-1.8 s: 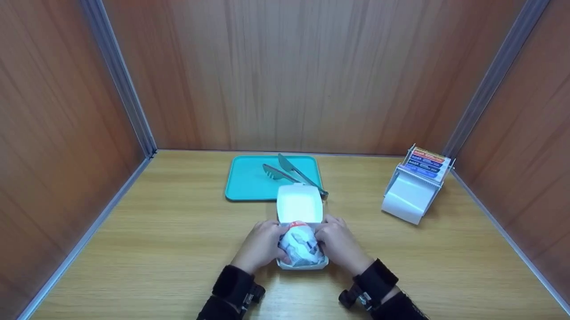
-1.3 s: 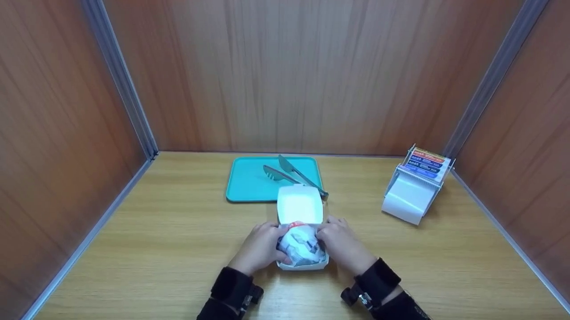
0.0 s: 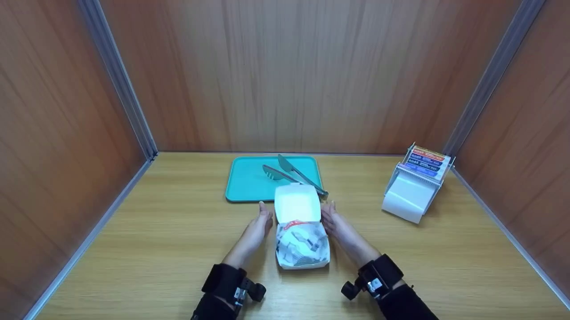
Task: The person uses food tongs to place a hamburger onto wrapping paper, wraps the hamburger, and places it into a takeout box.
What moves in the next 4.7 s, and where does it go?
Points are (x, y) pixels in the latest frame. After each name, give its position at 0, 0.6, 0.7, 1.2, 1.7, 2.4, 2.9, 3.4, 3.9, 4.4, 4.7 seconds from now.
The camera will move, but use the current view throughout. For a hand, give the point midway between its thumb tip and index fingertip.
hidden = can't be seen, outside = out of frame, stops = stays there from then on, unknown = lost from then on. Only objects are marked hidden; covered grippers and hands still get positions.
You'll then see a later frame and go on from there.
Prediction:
white and red takeout box: (300, 228) (300, 226) (302, 226) (303, 238) (302, 239) (302, 240) (306, 238) (303, 226) stops
left hand: (263, 206) (268, 201) (269, 201) (271, 210) (282, 223) (285, 230) (293, 237) (282, 231) (281, 232) (280, 235) (280, 244)

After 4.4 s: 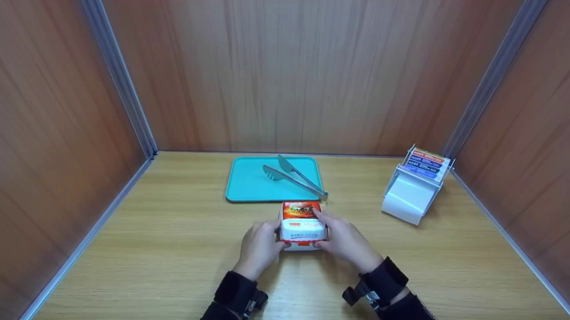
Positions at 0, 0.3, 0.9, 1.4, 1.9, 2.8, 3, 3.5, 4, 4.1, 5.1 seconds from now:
left hand: (281, 235) (280, 244) (286, 237) (288, 221) (290, 221) (290, 222) (290, 220) stops
right hand: (309, 228) (309, 232) (308, 225) (309, 218) (310, 222) (304, 218) stops

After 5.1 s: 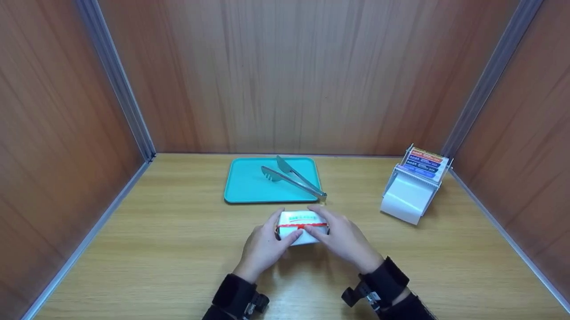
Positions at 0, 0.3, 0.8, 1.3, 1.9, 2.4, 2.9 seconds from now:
left hand: (288, 219) (287, 218) (287, 218) (286, 217) (287, 217) (282, 220) (283, 231)
right hand: (301, 217) (298, 219) (300, 227) (301, 226) (300, 227) (310, 213) (312, 225)

